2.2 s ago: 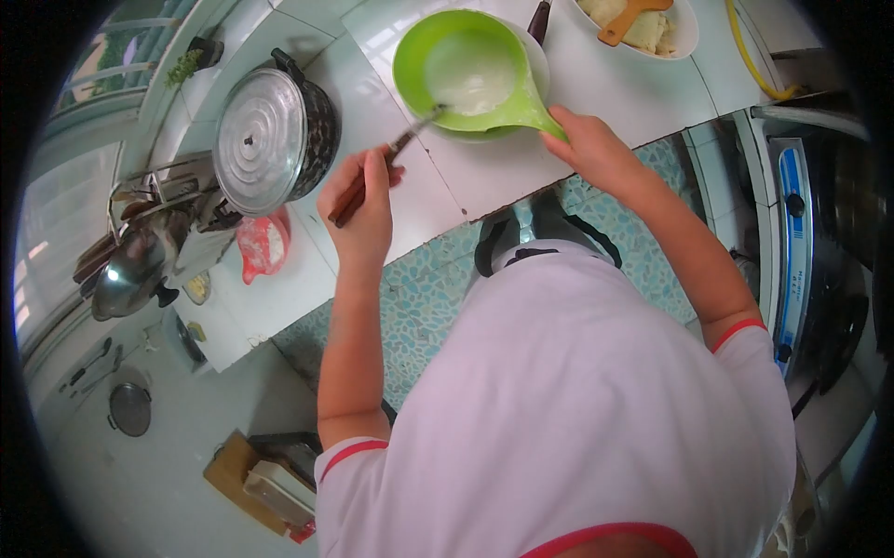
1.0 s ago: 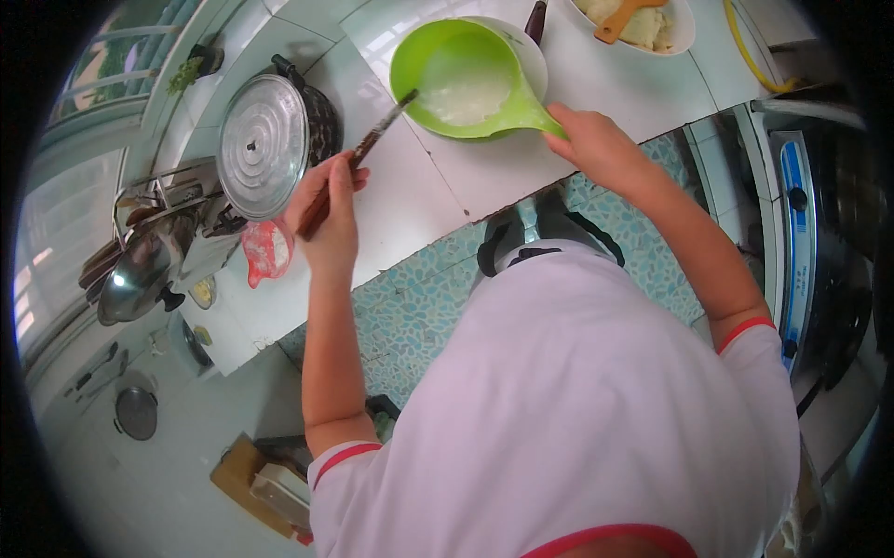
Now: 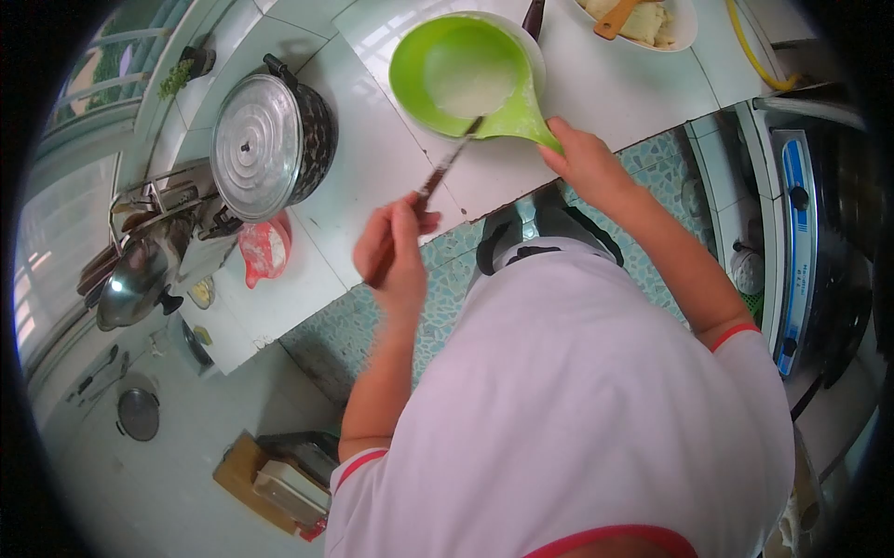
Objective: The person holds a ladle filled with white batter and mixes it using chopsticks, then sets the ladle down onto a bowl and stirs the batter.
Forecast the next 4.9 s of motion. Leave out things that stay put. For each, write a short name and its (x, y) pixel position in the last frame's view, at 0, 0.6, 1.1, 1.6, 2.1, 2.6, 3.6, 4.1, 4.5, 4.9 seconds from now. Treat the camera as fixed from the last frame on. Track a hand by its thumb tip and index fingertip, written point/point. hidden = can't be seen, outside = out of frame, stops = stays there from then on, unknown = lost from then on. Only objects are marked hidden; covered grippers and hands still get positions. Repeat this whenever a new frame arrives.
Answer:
pair of brown wooden chopsticks: (427, 190) (403, 198) (442, 208) (412, 186) (417, 160) (427, 208) (463, 175) (481, 145) (463, 131) (460, 134)
left hand: (401, 205)/(416, 198) (386, 218)/(396, 211) (415, 218)/(430, 211) (394, 196)/(406, 192) (412, 162)/(420, 159) (389, 217)/(406, 209) (452, 194)/(456, 172) (484, 172)/(488, 154) (477, 141)/(479, 130) (458, 140)/(462, 128)

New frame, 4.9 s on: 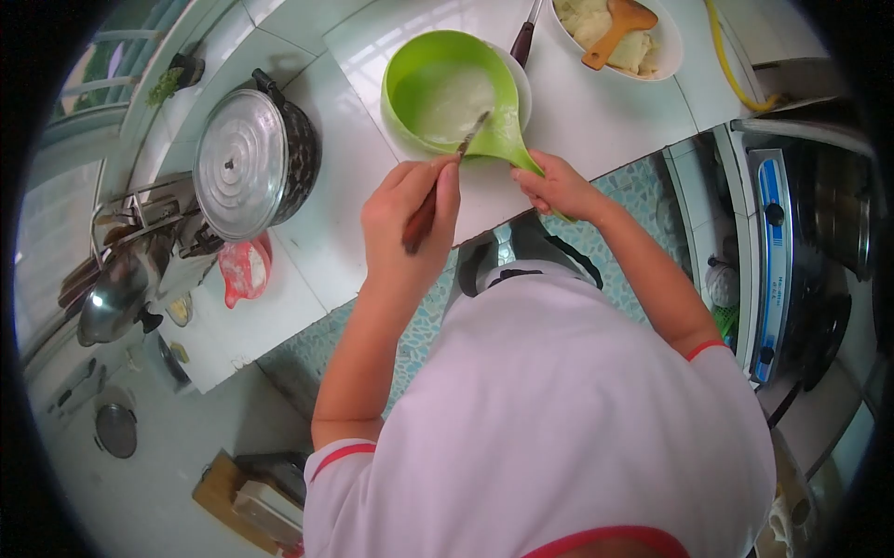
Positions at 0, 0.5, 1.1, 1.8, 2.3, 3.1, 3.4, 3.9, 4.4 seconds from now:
pair of brown wooden chopsticks: (453, 167) (465, 177) (464, 172) (427, 178) (457, 175) (443, 207) (454, 214) (464, 204) (465, 204)
left hand: (450, 173)/(454, 161) (457, 183)/(463, 176) (457, 182)/(464, 173) (417, 178)/(435, 169) (440, 174)/(454, 167) (446, 207)/(453, 200) (450, 205)/(454, 203) (452, 199)/(461, 196) (450, 200)/(460, 196)

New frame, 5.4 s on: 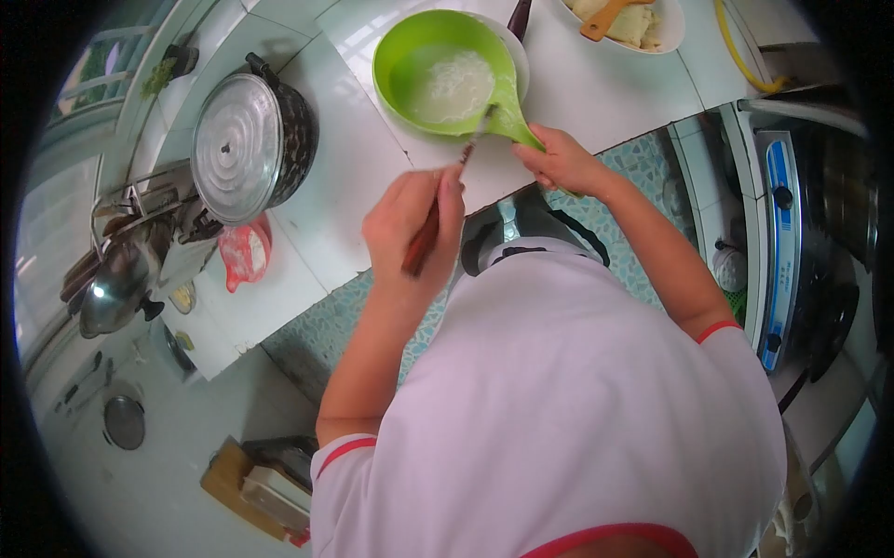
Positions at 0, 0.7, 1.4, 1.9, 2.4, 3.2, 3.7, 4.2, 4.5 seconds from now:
green plastic ladle: (448, 77) (450, 75) (449, 78) (448, 79) (475, 105) (442, 51) (446, 77) stops
pair of brown wooden chopsticks: (454, 176) (450, 144) (449, 182) (458, 166) (623, 10) (491, 115) (418, 197) (437, 193) (450, 188)
left hand: (440, 178)/(451, 175) (448, 151)/(454, 142) (441, 176)/(451, 168) (466, 174)/(466, 161) (612, 59)/(592, 48) (512, 109)/(497, 94) (415, 184)/(426, 176) (434, 195)/(442, 187) (450, 192)/(456, 181)

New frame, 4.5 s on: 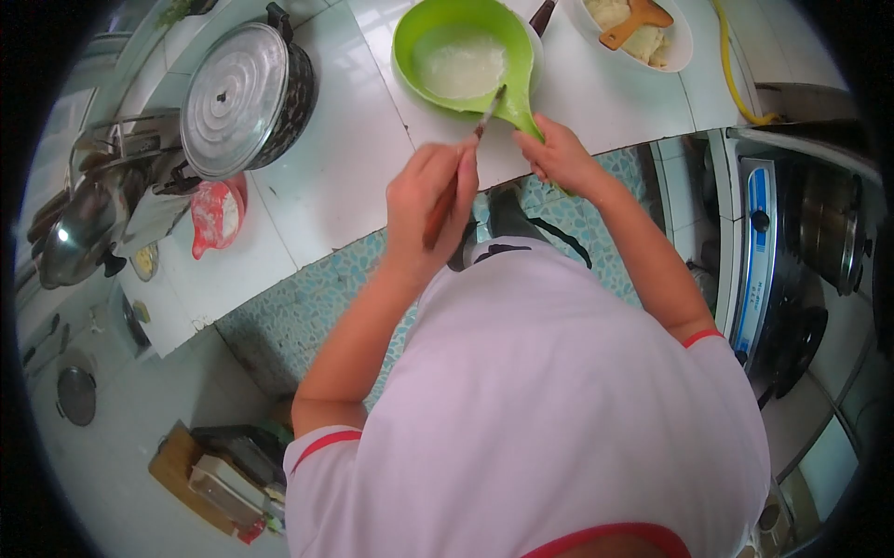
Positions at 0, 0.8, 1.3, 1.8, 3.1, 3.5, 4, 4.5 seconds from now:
green plastic ladle: (465, 57) (464, 57) (475, 47) (466, 56) (471, 52) (465, 53) (448, 53) (456, 53)
pair of brown wooden chopsticks: (468, 151) (462, 134) (371, 134) (381, 109) (364, 95) (334, 135) (372, 130) (372, 98)
left hand: (467, 153)/(473, 145) (475, 132)/(473, 128) (312, 150)/(340, 143) (337, 94)/(358, 98) (317, 81)/(339, 86) (308, 161)/(328, 133) (371, 165)/(372, 138) (384, 106)/(388, 90)
right hand: (514, 136)/(522, 142) (515, 133)/(525, 140) (521, 125)/(526, 133) (535, 117)/(541, 129) (543, 91)/(559, 92) (523, 115)/(534, 127) (486, 124)/(496, 141) (482, 128)/(489, 141)

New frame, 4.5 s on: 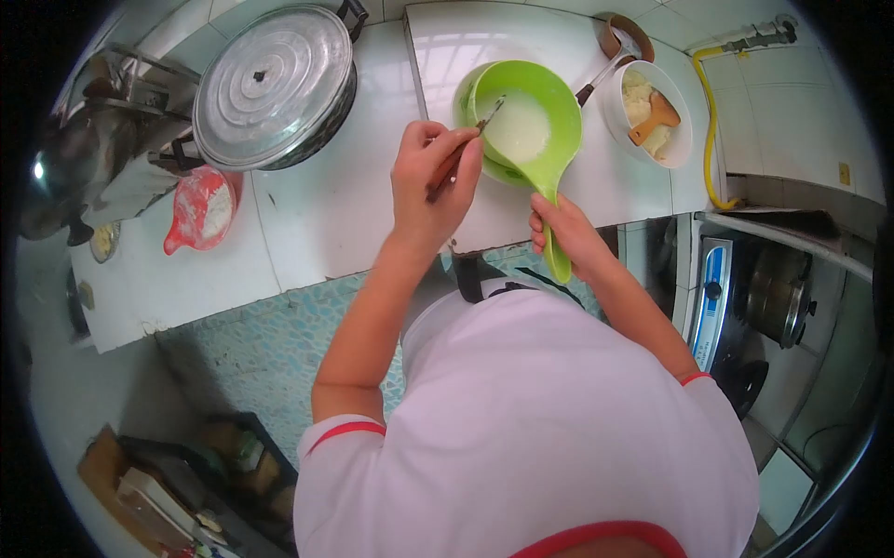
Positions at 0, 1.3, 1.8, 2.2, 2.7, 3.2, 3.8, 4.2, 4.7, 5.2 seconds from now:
green plastic ladle: (529, 121) (512, 120) (511, 121) (507, 122) (504, 120) (514, 117) (538, 124) (547, 124) (538, 121) (540, 120)
pair of brown wooden chopsticks: (467, 144) (440, 170) (431, 171) (445, 179) (458, 183) (467, 173) (504, 142) (498, 145) (489, 108) (494, 150)
left hand: (477, 155)/(484, 141) (430, 208)/(440, 183) (395, 192)/(420, 172) (431, 221)/(439, 193) (431, 227)/(438, 198) (438, 222)/(452, 193) (521, 145)/(524, 139) (494, 144)/(496, 137) (466, 122)/(472, 111) (473, 148)/(484, 147)
right hand: (535, 197)/(534, 208) (520, 185)/(516, 203) (519, 185)/(514, 200) (519, 177)/(512, 195) (518, 166)/(511, 182) (518, 164)/(513, 180) (555, 215)/(546, 203) (629, 201)/(613, 183) (633, 174)/(624, 168) (635, 171)/(624, 165)

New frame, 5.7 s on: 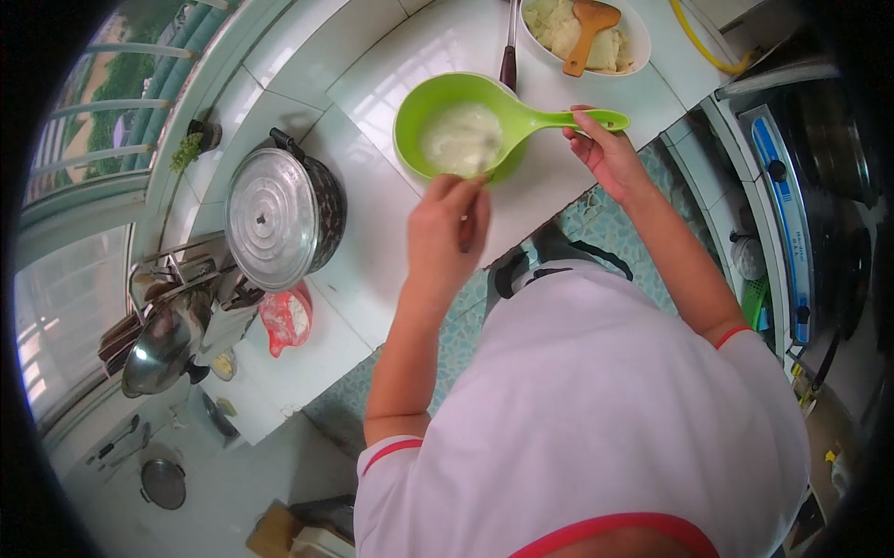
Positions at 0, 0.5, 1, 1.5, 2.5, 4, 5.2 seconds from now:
green plastic ladle: (464, 128) (466, 126) (445, 117) (444, 126) (453, 127) stops
pair of brown wooden chopsticks: (472, 195) (455, 175) (362, 175) (393, 224) (406, 236) (405, 221) (441, 184)
left hand: (477, 188)/(480, 175) (449, 176)/(449, 171) (351, 167)/(360, 167) (360, 228)/(376, 224) (383, 246)/(392, 238) (395, 233)/(400, 222) (430, 200)/(433, 189)
right hand: (579, 116)/(573, 110) (570, 76)/(554, 76) (431, 1)/(431, 10) (352, 30)/(369, 35) (329, 73)/(347, 78) (336, 79)/(356, 86) (335, 86)/(350, 91)

